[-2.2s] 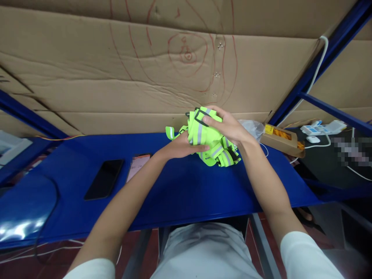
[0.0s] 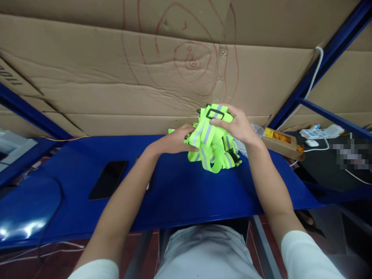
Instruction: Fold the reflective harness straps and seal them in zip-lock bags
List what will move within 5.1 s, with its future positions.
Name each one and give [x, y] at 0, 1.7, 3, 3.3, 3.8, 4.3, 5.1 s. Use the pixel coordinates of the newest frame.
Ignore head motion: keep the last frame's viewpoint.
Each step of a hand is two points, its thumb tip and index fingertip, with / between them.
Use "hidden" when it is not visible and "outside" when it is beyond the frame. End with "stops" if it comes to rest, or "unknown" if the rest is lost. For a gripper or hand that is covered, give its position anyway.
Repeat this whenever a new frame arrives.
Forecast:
neon green reflective harness: [209, 134] [203, 133] [207, 127] [202, 126] [200, 127] [196, 126] [199, 152]
left hand: [200, 151]/[202, 136] [219, 149]/[221, 141] [213, 140]/[210, 118] [192, 114]/[193, 105] [199, 122]/[196, 122] [200, 124]/[200, 130] [205, 166]/[190, 150]
right hand: [211, 122]/[211, 108] [199, 127]/[199, 109] [209, 109]/[200, 119] [202, 117]/[201, 112] [202, 121]/[203, 106] [200, 123]/[197, 111] [202, 142]/[199, 144]

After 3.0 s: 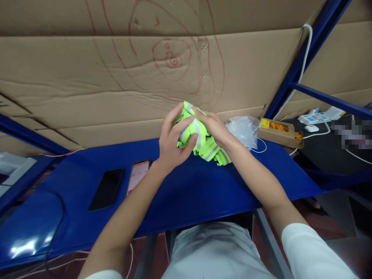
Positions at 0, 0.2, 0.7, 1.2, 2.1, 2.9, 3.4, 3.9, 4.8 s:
neon green reflective harness: [193, 126] [188, 125] [188, 127] [184, 126] [191, 152] [201, 196] [186, 171] [188, 177] [193, 168]
left hand: [199, 139]/[193, 117] [174, 115]/[176, 105] [185, 122]/[183, 123] [187, 124]/[190, 130] [199, 166]/[183, 152] [201, 209]/[211, 197] [185, 162]/[186, 163] [194, 169]/[189, 165] [199, 178]/[194, 159]
right hand: [191, 107]/[186, 118] [185, 117]/[186, 111] [188, 120]/[188, 105] [186, 123]/[183, 111] [191, 142]/[190, 144] [192, 181]/[192, 187] [192, 181]/[189, 173] [191, 174]/[190, 164] [193, 169]/[196, 160]

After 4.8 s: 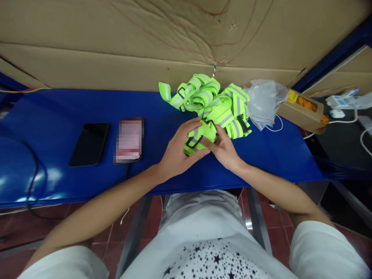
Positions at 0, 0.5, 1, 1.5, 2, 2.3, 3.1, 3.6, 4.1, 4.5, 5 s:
neon green reflective harness: [200, 137] [203, 142] [200, 142] [199, 140] [200, 139] [198, 141] [195, 143] [198, 150] [191, 140] [185, 129] [185, 123]
clear zip-lock bag: hidden hidden hidden hidden hidden hidden [264, 97] [215, 114] [212, 113] [182, 81] [181, 83]
left hand: [207, 151]/[204, 126] [203, 146]/[208, 130] [197, 137]/[193, 110] [188, 127]/[203, 126] [199, 140]/[204, 124] [202, 140]/[203, 126] [197, 138]/[198, 131] [205, 148]/[206, 136] [195, 132]/[186, 132] [174, 115]/[173, 116] [181, 122]/[179, 110]
right hand: [200, 138]/[203, 128] [203, 136]/[200, 131] [201, 136]/[202, 122] [203, 140]/[204, 126] [202, 141]/[204, 126] [203, 142]/[203, 127] [263, 113]/[262, 110] [214, 136]/[206, 135] [204, 148]/[197, 145] [203, 131]/[207, 117] [191, 132]/[190, 126]

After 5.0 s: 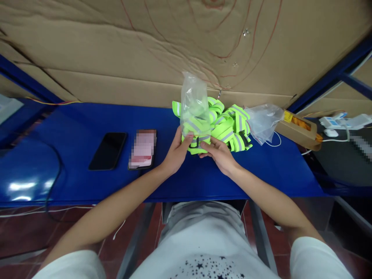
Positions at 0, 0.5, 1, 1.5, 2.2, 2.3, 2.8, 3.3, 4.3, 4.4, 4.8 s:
neon green reflective harness: [196, 136] [196, 135] [198, 129] [193, 122] [199, 141] [209, 145] [203, 167] [201, 178] stops
clear zip-lock bag: [195, 105] [187, 111] [192, 116] [192, 122] [200, 142] [210, 146] [202, 162] [200, 172] stops
left hand: [192, 135]/[191, 125] [183, 126]/[194, 126] [198, 133]/[203, 133] [199, 135]/[206, 138] [193, 141]/[215, 156] [197, 158]/[205, 153] [202, 147]/[199, 139] [195, 149]/[196, 143] [198, 153]/[202, 142] [198, 154]/[202, 142] [200, 156]/[204, 144]
right hand: [201, 144]/[199, 138] [202, 145]/[201, 141] [207, 139]/[204, 140] [207, 143]/[203, 140] [218, 141]/[216, 134] [227, 133]/[223, 133] [216, 145]/[210, 134] [218, 151]/[214, 141] [215, 150]/[218, 151] stops

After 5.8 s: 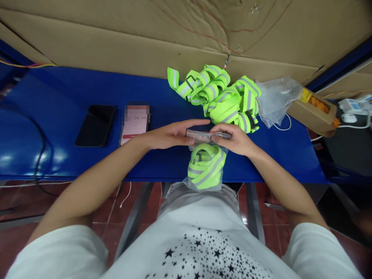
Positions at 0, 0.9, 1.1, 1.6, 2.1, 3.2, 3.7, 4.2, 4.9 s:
neon green reflective harness: [206, 166] [207, 172] [207, 177] [210, 172] [199, 157] [159, 73] [106, 76] [100, 75] [100, 75]
clear zip-lock bag: [206, 160] [206, 170] [206, 174] [211, 169] [198, 153] [155, 71] [103, 80] [94, 79] [94, 79]
neon green reflective harness: [194, 83] [194, 83] [194, 83] [194, 83] [194, 83] [194, 83] [194, 83] [197, 86] [172, 41]
left hand: [198, 145]/[209, 122] [202, 138]/[200, 142] [203, 139]/[201, 142] [201, 134]/[200, 139] [188, 113]/[188, 120] [122, 49]/[128, 53] [98, 64]/[95, 62] [192, 109]/[202, 80] [173, 30]/[163, 10]
right hand: [211, 138]/[210, 136] [206, 139]/[204, 139] [204, 140]/[204, 138] [206, 135]/[214, 141] [218, 126]/[216, 130] [218, 128]/[213, 120] [211, 135]/[204, 133] [210, 137]/[204, 137] [210, 138]/[204, 139]

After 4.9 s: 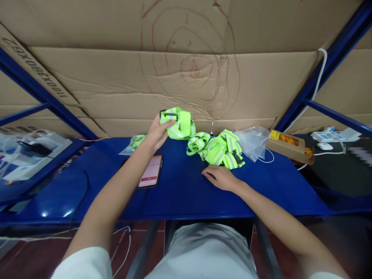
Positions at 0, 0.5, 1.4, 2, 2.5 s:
neon green reflective harness: [178, 124] [202, 179] [202, 184] [207, 182] [208, 184]
left hand: [178, 122]/[174, 114] [201, 199]/[202, 182] [202, 212]/[209, 192] [184, 195]/[190, 186] [168, 188]/[170, 178]
right hand: [206, 174]/[202, 176] [205, 178]/[201, 171] [216, 182]/[206, 171] [191, 206]/[189, 189] [206, 206]/[203, 192]

